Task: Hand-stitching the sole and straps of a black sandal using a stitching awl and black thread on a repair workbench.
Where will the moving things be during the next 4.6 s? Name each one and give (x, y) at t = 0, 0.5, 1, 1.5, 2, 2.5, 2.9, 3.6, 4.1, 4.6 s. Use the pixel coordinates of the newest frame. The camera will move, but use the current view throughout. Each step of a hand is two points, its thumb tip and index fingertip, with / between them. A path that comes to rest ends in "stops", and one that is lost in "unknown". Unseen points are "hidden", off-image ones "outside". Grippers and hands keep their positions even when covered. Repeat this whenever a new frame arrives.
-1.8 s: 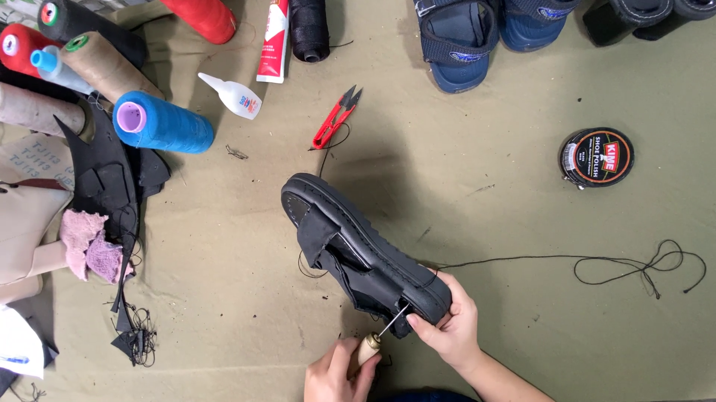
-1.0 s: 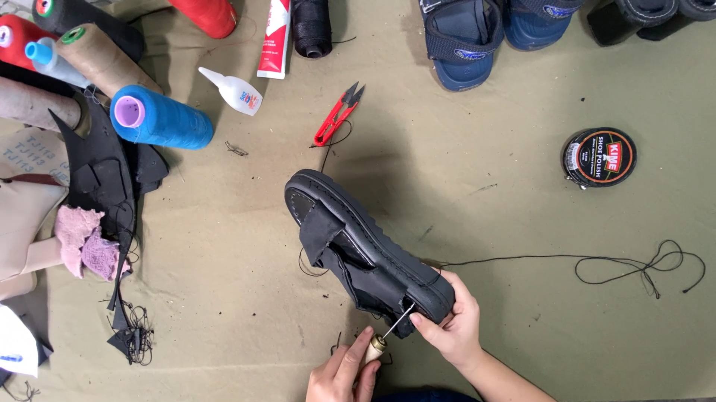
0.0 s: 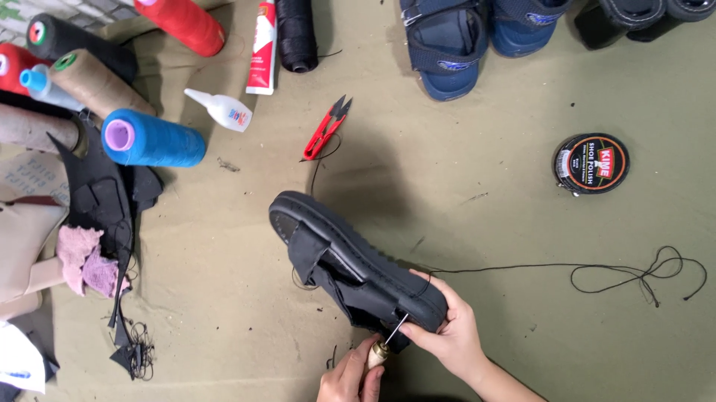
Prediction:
black sandal: (356, 266) (358, 263) (360, 263) (361, 262) (363, 261) (367, 258) (358, 258) (334, 268) (333, 261) (332, 262)
wooden-handled stitching awl: (380, 351) (384, 344) (389, 340) (390, 339) (395, 334) (399, 327) (391, 324) (359, 336) stops
long black stitching thread: (577, 266) (577, 266) (577, 266) (577, 266) (577, 266) (577, 266) (577, 266) (507, 236) (493, 248) (536, 191)
left hand: (378, 364)/(378, 337) (380, 352)/(380, 330) (390, 349)/(387, 331) (391, 348)/(386, 332) (396, 345)/(392, 328) (404, 338)/(394, 326) (392, 335)/(389, 317) (352, 349)/(359, 330) (353, 342)/(356, 327) (351, 343)/(357, 328)
right hand: (400, 325)/(412, 274) (404, 319)/(413, 269) (408, 317)/(414, 268) (408, 317)/(416, 268) (412, 315)/(419, 266) (420, 316)/(422, 268) (410, 327)/(419, 267) (490, 262)/(499, 290) (419, 294)/(429, 306) (517, 203)/(498, 207)

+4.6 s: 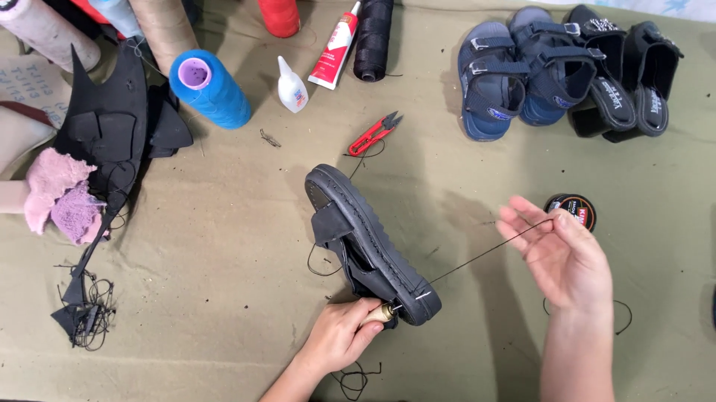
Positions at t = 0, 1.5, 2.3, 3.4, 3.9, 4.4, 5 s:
wooden-handled stitching awl: (383, 313) (383, 313) (382, 313) (402, 313) (405, 314) (400, 316) (396, 318)
long black stitching thread: (537, 224) (494, 288) (492, 288) (528, 294) stops
left hand: (378, 321)/(378, 311) (383, 320)/(378, 306) (384, 321)/(378, 308) (404, 325)/(400, 310) (405, 334)/(397, 307) (402, 335)/(390, 307) (397, 334)/(385, 307)
right hand: (558, 218)/(546, 217) (444, 298)/(452, 293) (439, 306)/(451, 304) (419, 308)/(445, 278) (428, 301)/(445, 279) stops

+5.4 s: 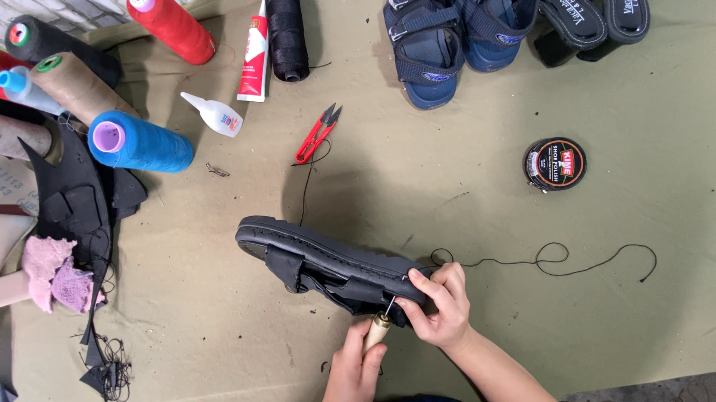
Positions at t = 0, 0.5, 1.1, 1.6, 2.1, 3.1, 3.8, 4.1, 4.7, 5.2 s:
black sandal: (332, 266) (336, 262) (346, 261) (339, 262) (337, 266) (335, 270) (333, 272) (334, 273) (338, 264) (345, 259)
wooden-handled stitching awl: (379, 326) (379, 324) (390, 321) (388, 325) (387, 322) (382, 351) (382, 338) (380, 352) (376, 343) (384, 349)
left hand: (381, 345)/(378, 324) (382, 346)/(372, 322) (395, 327)/(400, 324) (392, 328)/(401, 331) (395, 333)/(384, 313) (381, 338)/(399, 346) (391, 343)/(386, 330) (378, 341)/(397, 348) (385, 350)/(380, 335) (390, 350)/(396, 353)
right hand: (400, 295)/(414, 274) (402, 294)/(415, 273) (406, 296)/(417, 270) (403, 296)/(414, 274) (403, 298)/(413, 274) (400, 299)/(411, 275) (398, 301)/(409, 275) (400, 302)/(409, 275) (405, 290)/(416, 261) (405, 291)/(418, 250)

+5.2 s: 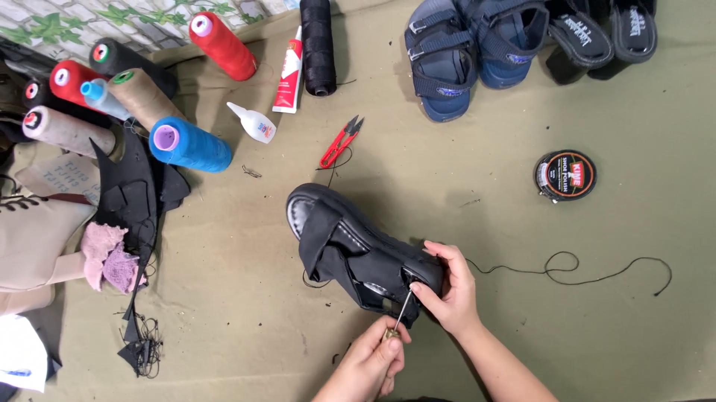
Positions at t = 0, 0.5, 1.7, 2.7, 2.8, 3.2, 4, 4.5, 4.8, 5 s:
black sandal: (360, 250) (365, 248) (346, 225) stops
wooden-handled stitching awl: (392, 334) (296, 280) (302, 295) stops
long black stitching thread: (538, 272) (538, 272) (516, 273) (520, 277) (518, 277) (517, 273) (512, 278) stops
left hand: (398, 336)/(404, 342) (302, 290)/(294, 279) (328, 235)/(328, 238) (357, 286)/(372, 295) (345, 269)/(359, 275) (356, 275)/(356, 260) (370, 274)/(373, 283) (368, 271)/(366, 280) (370, 277)/(365, 282) (365, 279)/(357, 287)
right hand: (414, 283)/(428, 246) (414, 283)/(415, 270) (413, 261)/(419, 269) (409, 259)/(395, 256) (406, 261)/(392, 258) (403, 259)/(391, 252) (392, 267)/(382, 254) (387, 270)/(379, 259) (393, 259)/(398, 269) (439, 230)/(433, 235)

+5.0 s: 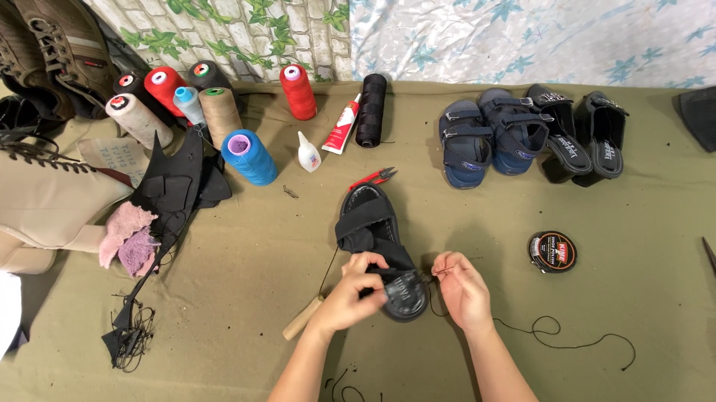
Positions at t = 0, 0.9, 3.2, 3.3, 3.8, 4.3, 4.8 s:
black sandal: (379, 250) (396, 253) (396, 253) (396, 253) (391, 251) (385, 250) (391, 250)
long black stitching thread: (503, 325) (499, 312) (475, 305) (475, 305) (492, 295) (459, 303) (441, 277)
left hand: (386, 296)/(377, 302) (320, 274)/(331, 246) (361, 272)/(372, 224) (399, 250)/(427, 235) (419, 230)/(418, 234) (76, 160)/(69, 133) (374, 222)/(347, 198)
right hand: (454, 266)/(448, 270) (450, 265)/(448, 276) (596, 239)/(546, 238) (477, 253)/(474, 242) (410, 287)/(435, 248) (459, 270)/(454, 267) (436, 281)/(434, 280)

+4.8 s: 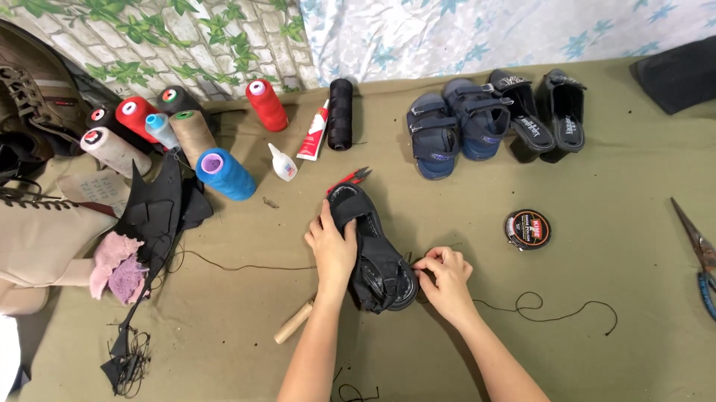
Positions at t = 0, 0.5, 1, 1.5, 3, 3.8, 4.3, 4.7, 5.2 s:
black sandal: (371, 248) (359, 246) (378, 235) (374, 236) (366, 235) stops
long black stitching thread: (423, 268) (412, 274) (424, 269) (462, 312) (418, 287) (412, 276) (457, 293) (469, 297) (466, 287)
left hand: (351, 223)/(323, 203) (322, 226)/(325, 210) (334, 221)/(341, 207) (331, 234)/(339, 209) (372, 209)/(377, 210) (365, 210)/(372, 210) stops
right hand: (418, 272)/(417, 272) (413, 275)/(412, 278) (451, 256)/(447, 267) (525, 331)/(529, 343) (407, 290)/(412, 300) (412, 270)/(420, 289) (496, 290)/(503, 309) (518, 295)/(527, 315) (528, 288)/(532, 306)

